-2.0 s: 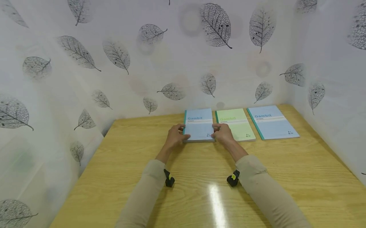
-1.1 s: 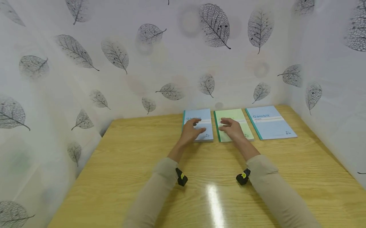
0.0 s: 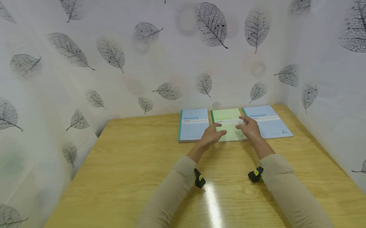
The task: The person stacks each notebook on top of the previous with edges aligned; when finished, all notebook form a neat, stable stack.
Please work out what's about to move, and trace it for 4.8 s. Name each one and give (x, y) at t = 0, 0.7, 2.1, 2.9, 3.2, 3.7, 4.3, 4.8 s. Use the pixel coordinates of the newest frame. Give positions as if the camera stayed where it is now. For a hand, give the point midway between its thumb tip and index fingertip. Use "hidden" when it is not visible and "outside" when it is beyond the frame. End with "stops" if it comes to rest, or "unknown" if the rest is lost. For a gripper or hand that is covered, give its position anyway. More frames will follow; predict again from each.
light green notebook: (229, 124) (230, 124) (232, 115) (222, 114) (216, 115) (206, 117) (197, 119) (196, 121)
left hand: (224, 128) (229, 129) (224, 117) (210, 120) (204, 121) (195, 124) (185, 127) (183, 128)
right hand: (239, 121) (239, 124) (247, 119) (234, 118) (227, 119) (218, 121) (208, 123) (206, 124)

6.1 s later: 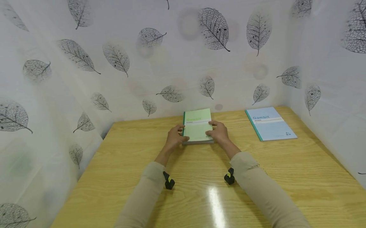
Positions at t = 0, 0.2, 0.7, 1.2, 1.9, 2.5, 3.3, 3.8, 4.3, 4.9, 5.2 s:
light blue notebook: (271, 124) (271, 124) (271, 124) (271, 124) (271, 124) (271, 124) (271, 124) (271, 124) (268, 125) (263, 128) (260, 129)
left hand: (187, 132) (186, 132) (186, 132) (186, 132) (186, 132) (205, 124) (251, 130) (262, 132) (264, 133) (255, 135) (252, 134)
right hand: (208, 128) (208, 129) (208, 129) (208, 129) (210, 128) (228, 124) (259, 120) (278, 121) (283, 125) (280, 128) (277, 128)

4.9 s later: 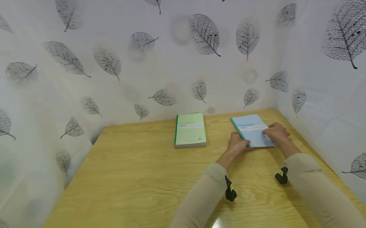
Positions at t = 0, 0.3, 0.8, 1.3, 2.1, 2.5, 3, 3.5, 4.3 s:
light blue notebook: (253, 130) (251, 132) (248, 133) (244, 125) (227, 119) (214, 121) (199, 122) (191, 124) (190, 127)
left hand: (246, 137) (243, 136) (237, 136) (232, 131) (215, 125) (201, 126) (186, 128) (179, 130) (178, 133)
right hand: (269, 130) (267, 130) (264, 130) (258, 124) (240, 121) (226, 123) (211, 125) (202, 126) (201, 129)

